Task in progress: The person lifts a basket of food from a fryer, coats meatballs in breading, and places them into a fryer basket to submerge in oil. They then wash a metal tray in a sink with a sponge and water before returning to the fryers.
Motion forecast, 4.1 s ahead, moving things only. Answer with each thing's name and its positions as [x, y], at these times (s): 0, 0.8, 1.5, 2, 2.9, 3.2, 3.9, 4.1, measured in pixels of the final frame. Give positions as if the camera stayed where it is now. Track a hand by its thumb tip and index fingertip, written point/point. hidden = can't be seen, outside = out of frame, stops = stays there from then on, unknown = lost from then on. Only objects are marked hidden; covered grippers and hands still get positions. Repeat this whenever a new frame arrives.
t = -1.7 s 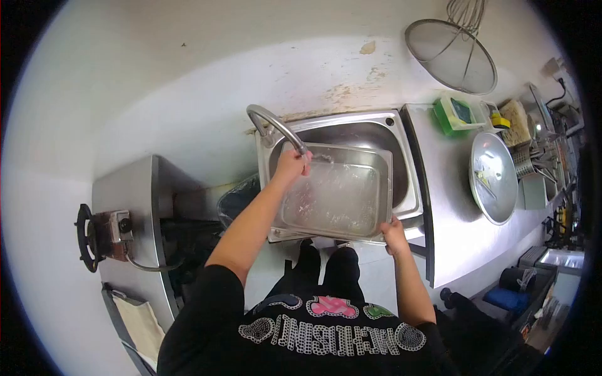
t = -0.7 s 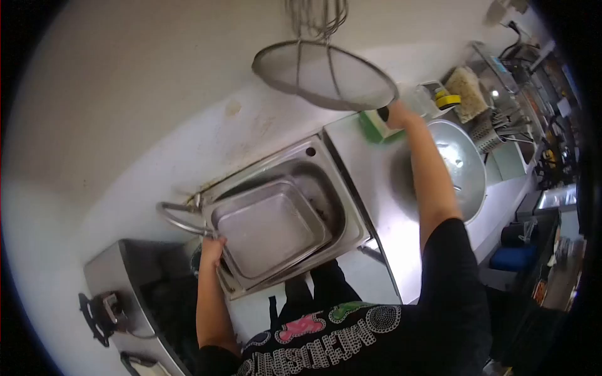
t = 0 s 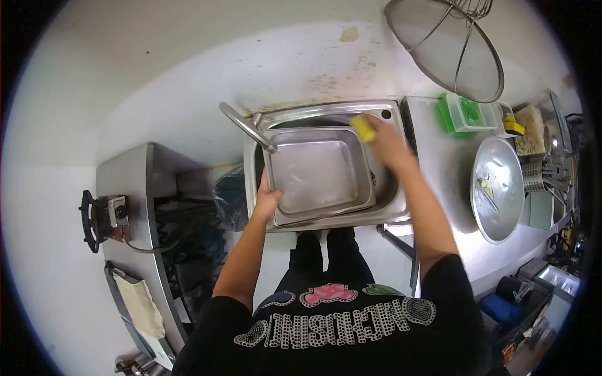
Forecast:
yellow sponge with green scouring side: [362, 129] [333, 143] [343, 132] [362, 143] [349, 151] [345, 153] [277, 176] [277, 157]
left hand: [282, 193]/[271, 166] [283, 198]/[274, 166] [281, 198]/[274, 166] [281, 198]/[273, 166] [282, 197]/[273, 165] [283, 197]/[275, 164] [267, 167]/[274, 162] [272, 165]/[275, 156]
right hand: [370, 134]/[364, 113] [330, 145]/[337, 127] [346, 138]/[345, 124] [342, 147]/[343, 136] [356, 135]/[350, 124] [344, 162]/[342, 144] [281, 181]/[277, 167] [282, 162]/[281, 154]

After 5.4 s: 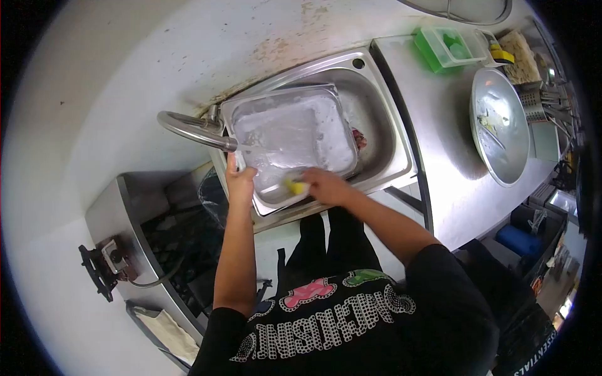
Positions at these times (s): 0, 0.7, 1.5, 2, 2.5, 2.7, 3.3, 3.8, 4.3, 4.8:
yellow sponge with green scouring side: [296, 185] [338, 151] [300, 116] [263, 126] [278, 172] [256, 155] [300, 112] [328, 148] [263, 169] [273, 124]
right hand: [312, 188]/[299, 181] [348, 152]/[353, 144] [294, 130]/[302, 109] [266, 147]/[264, 122] [298, 187]/[278, 179] [268, 157]/[251, 151] [317, 126]/[307, 113] [333, 160]/[334, 158] [264, 189]/[257, 173] [279, 124]/[278, 114]

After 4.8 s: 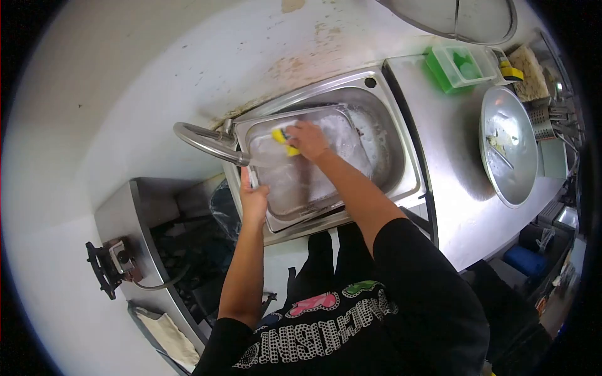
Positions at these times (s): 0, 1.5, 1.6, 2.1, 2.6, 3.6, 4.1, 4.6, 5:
rectangular metal tray: [303, 166] [322, 153] [324, 151] [321, 158] [348, 146] [316, 150] [315, 152] [316, 156] [314, 157]
yellow sponge with green scouring side: [286, 141] [303, 174] [303, 150] [359, 196] [373, 163] [386, 129] [367, 133] [316, 171] [366, 121]
left hand: [268, 189]/[247, 161] [273, 146]/[265, 127] [286, 145]/[276, 126] [293, 137]/[280, 111] [283, 150]/[299, 149] [254, 165]/[263, 161] [250, 162]/[261, 158] [252, 163]/[264, 161] [251, 162]/[265, 162]
right hand: [292, 141]/[291, 132] [290, 166]/[307, 157] [287, 149]/[300, 152] [316, 153]/[315, 138] [398, 142]/[386, 135] [380, 131]/[384, 114] [357, 131]/[382, 113] [318, 182]/[316, 155] [361, 107]/[379, 100]

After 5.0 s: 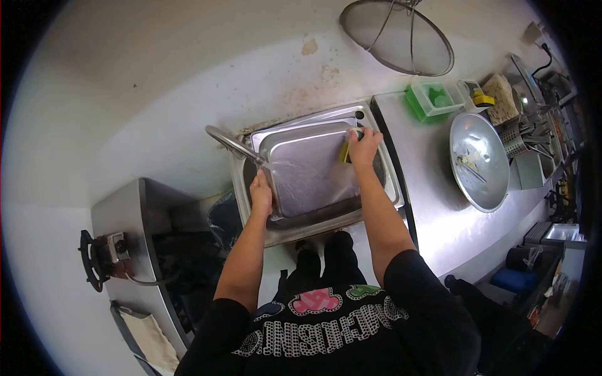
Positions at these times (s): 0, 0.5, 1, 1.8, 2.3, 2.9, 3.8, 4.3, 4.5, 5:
yellow sponge with green scouring side: [354, 139] [338, 126] [329, 148] [313, 185] [356, 142] [377, 124] [436, 93] stops
left hand: [259, 170]/[270, 172] [260, 171]/[269, 171] [247, 172]/[267, 169] [263, 170]/[271, 170] [254, 170]/[267, 172] [254, 170]/[266, 174] [254, 171]/[267, 172] [258, 169]/[259, 170] [256, 174]/[260, 171] [281, 160]/[277, 163]
right hand: [351, 132]/[365, 127] [336, 127]/[346, 117] [261, 152]/[265, 144] [314, 207]/[316, 184] [357, 142]/[364, 147] [381, 132]/[388, 116] [295, 174]/[288, 160] [268, 184]/[269, 175] [277, 181]/[279, 168] [331, 152]/[332, 140]

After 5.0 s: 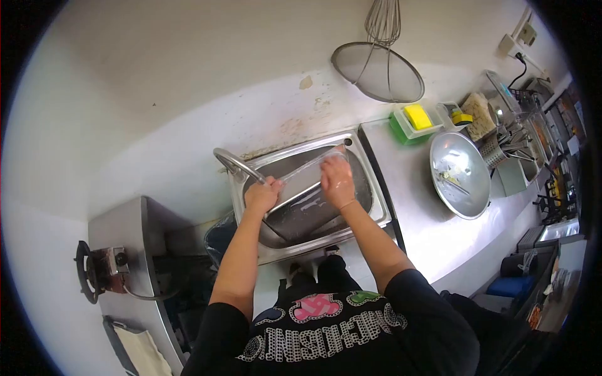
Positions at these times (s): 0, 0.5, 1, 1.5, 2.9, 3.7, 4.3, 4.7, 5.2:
rectangular metal tray: [306, 196] [312, 183] [326, 186] [310, 185] [299, 188] [299, 189] [298, 192] [299, 191] [312, 182]
left hand: [280, 182]/[276, 185] [266, 187]/[268, 191] [277, 185]/[282, 190] [258, 188]/[259, 185] [260, 201]/[261, 197] [262, 202]/[263, 197] [256, 197]/[262, 199] [251, 196]/[257, 198] [258, 189]/[270, 188]
right hand: [324, 174]/[324, 163] [363, 163]/[362, 162] [372, 152]/[362, 152] [325, 135]/[321, 142] [260, 198]/[255, 181] [263, 176]/[263, 164] [295, 175]/[308, 160] [339, 175]/[350, 169] [365, 161]/[356, 160]

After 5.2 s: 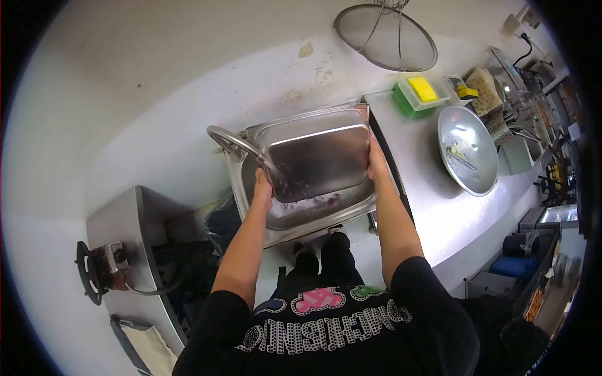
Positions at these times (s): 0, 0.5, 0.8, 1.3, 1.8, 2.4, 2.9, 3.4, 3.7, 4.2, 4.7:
rectangular metal tray: [315, 158] [319, 161] [311, 166] [310, 162] [327, 185] [343, 171] [349, 160] [328, 185] [323, 193] [298, 200] [309, 180]
left hand: [258, 167]/[269, 166] [256, 165]/[276, 168] [249, 170]/[271, 170] [242, 171]/[262, 167] [271, 199]/[279, 187] [290, 166]/[286, 154] [286, 165]/[287, 168] [274, 188]/[277, 183] [259, 192]/[263, 195] [236, 190]/[238, 196] [245, 200]/[248, 203]
right hand: [371, 134]/[360, 133] [380, 140]/[373, 134] [367, 144]/[359, 139] [373, 136]/[359, 134] [382, 146]/[375, 138] [395, 176]/[395, 143] [392, 186]/[403, 153] [385, 171]/[378, 164] [380, 170]/[370, 176] [338, 188]/[332, 195] [361, 169]/[353, 160]

